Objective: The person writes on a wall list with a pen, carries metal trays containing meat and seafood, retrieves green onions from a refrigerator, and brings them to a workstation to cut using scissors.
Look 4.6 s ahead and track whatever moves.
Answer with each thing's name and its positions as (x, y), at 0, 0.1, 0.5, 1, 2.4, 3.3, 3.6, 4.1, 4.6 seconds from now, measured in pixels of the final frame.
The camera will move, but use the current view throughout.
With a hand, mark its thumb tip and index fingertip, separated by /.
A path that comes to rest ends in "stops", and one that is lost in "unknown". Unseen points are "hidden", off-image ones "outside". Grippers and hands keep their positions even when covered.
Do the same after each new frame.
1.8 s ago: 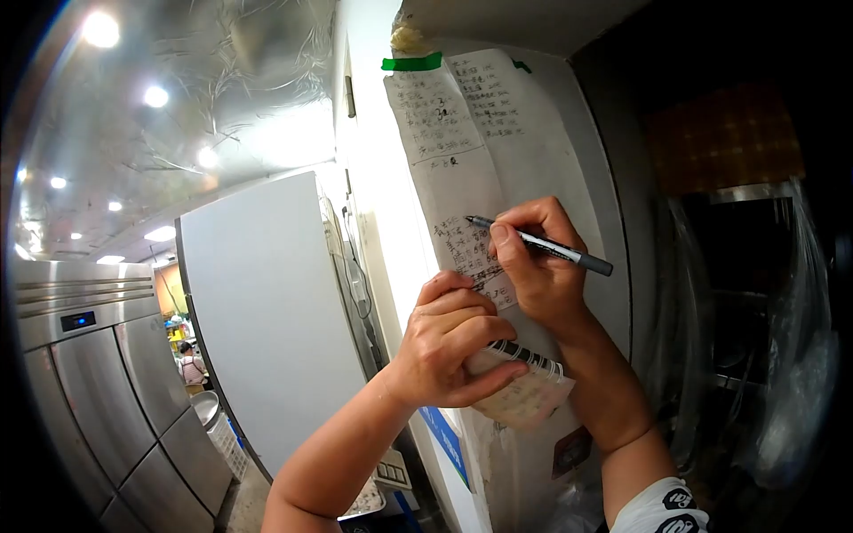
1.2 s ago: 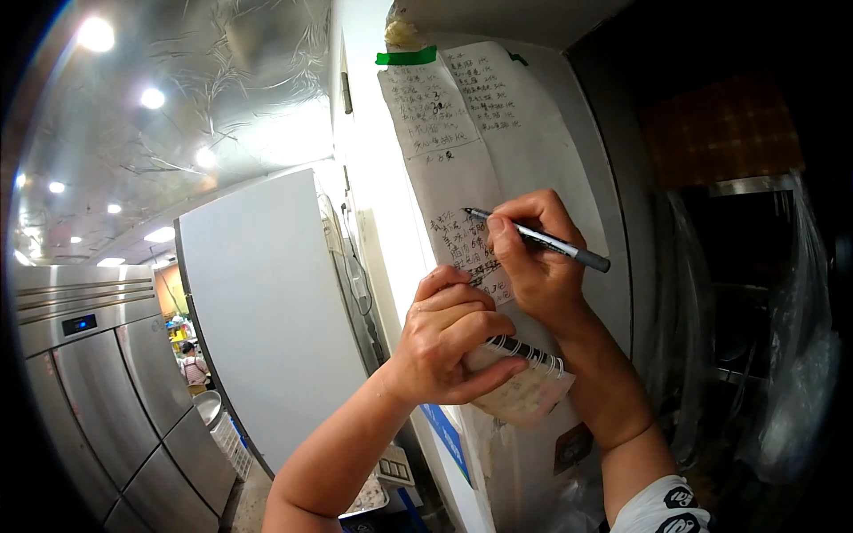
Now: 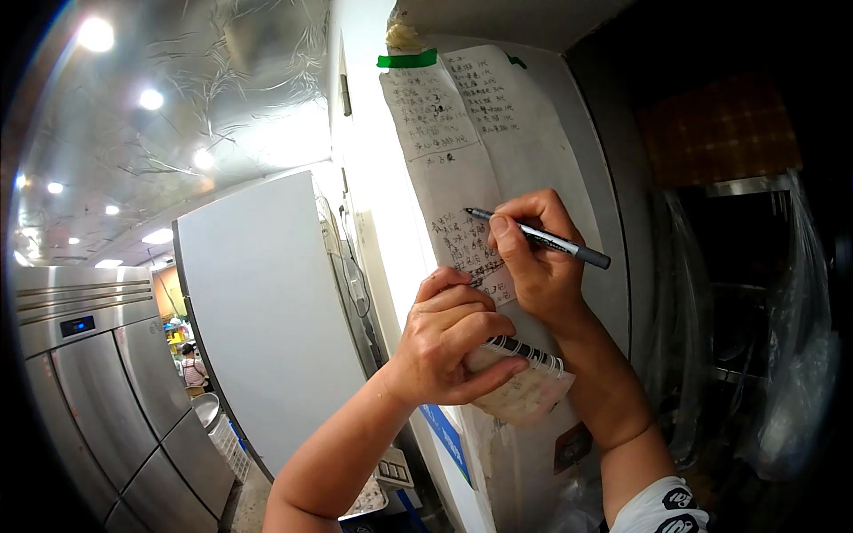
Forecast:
gray and black pen: (538, 235) (538, 235) (539, 237) (540, 233) (600, 270) (559, 264) (558, 269) (571, 294) (617, 463)
small spiral notebook: (520, 381) (519, 381) (520, 381) (519, 380) (488, 413) (457, 380) (457, 378) (459, 386) outside
left hand: (520, 357)/(506, 329) (520, 358)/(506, 330) (518, 361)/(507, 334) (517, 361)/(505, 333) (486, 405)/(471, 382) (463, 364)/(450, 341) (461, 358)/(446, 339) (460, 367)/(447, 348) outside

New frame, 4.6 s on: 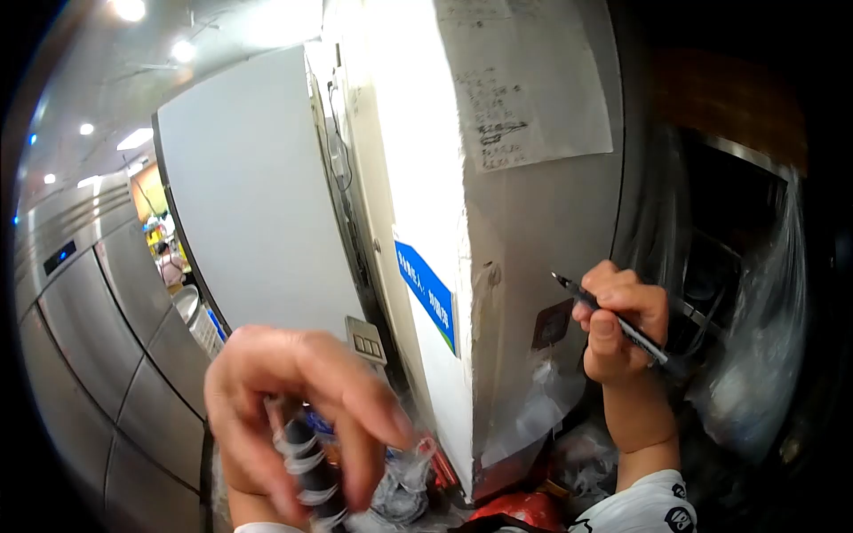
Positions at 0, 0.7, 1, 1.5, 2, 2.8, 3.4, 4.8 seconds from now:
gray and black pen: (617, 322) (655, 221) (588, 111) (549, 108) (534, 116) (546, 60) (555, 98) (541, 96)
small spiral notebook: (309, 466) (405, 348) (431, 315) (427, 245) (411, 246) (409, 232) (414, 215) (412, 211)
left hand: (294, 499)/(374, 431) outside (443, 296)/(460, 188) (440, 213)/(470, 132) (430, 210)/(464, 135) (433, 199)/(480, 131) (428, 189)/(467, 120) (425, 190)/(465, 120)
right hand: (588, 319)/(609, 298) (629, 211)/(639, 191) (552, 95)/(558, 86) (515, 89)/(521, 86) (496, 94)/(506, 87) (515, 47)/(518, 43) (517, 73)/(520, 74) (498, 75)/(505, 78)

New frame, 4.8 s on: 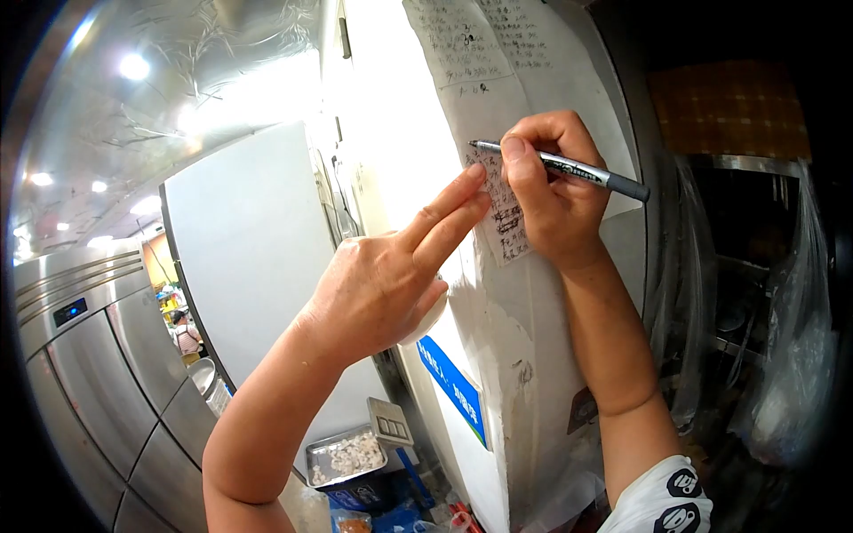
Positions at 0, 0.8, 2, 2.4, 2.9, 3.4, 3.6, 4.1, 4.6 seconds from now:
gray and black pen: (562, 165) (560, 161) (616, 131) (617, 126) (582, 164) (586, 156) (580, 176) (576, 171) (573, 171)
right hand: (509, 146)/(518, 148) (511, 143)/(517, 147) (608, 112)/(600, 118) (612, 108)/(604, 113) (531, 144)/(540, 146) (538, 136)/(544, 139) (543, 146)/(548, 147) (527, 148)/(532, 152) (526, 147)/(532, 154)

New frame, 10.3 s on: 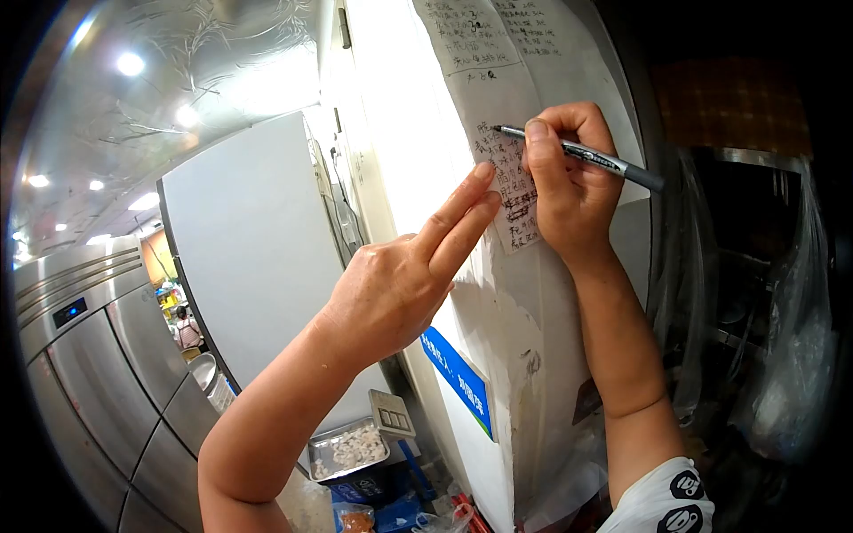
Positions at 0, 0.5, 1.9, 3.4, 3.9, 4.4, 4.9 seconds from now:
gray and black pen: (580, 152) (583, 149) (586, 145) (597, 144) stops
right hand: (533, 130)/(537, 137) (537, 128)/(540, 135) (543, 121)/(547, 132) (555, 121)/(557, 129) (548, 118)/(551, 126) (550, 116)/(551, 130) (556, 115)/(559, 128)

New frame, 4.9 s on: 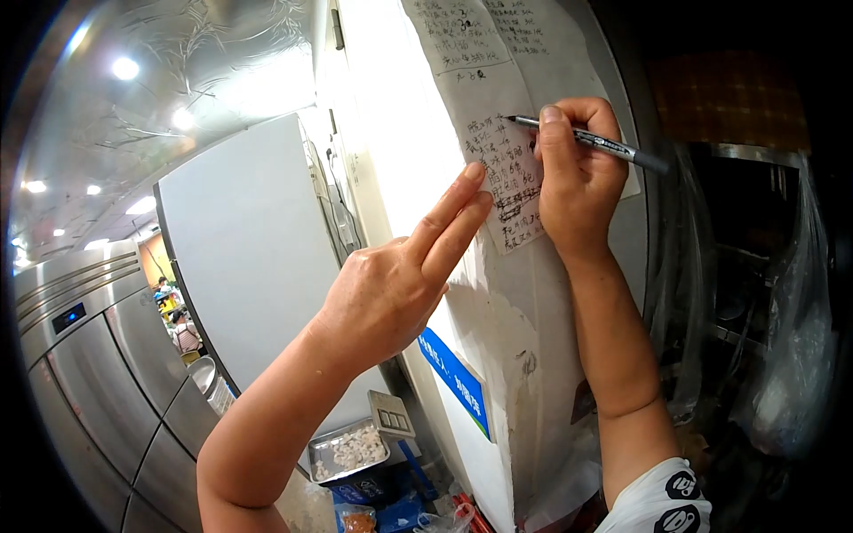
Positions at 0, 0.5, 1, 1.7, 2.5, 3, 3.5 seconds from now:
gray and black pen: (589, 139) (588, 137) (608, 147) (606, 130) (570, 136) stops
left hand: (437, 288)/(475, 201) (440, 286)/(476, 199) (442, 288)/(474, 199) (412, 247)/(474, 167) (423, 260)/(475, 170) stops
right hand: (546, 113)/(550, 126) (545, 113)/(551, 123) (569, 118)/(572, 123) (564, 100)/(566, 106) (520, 114)/(522, 122) stops

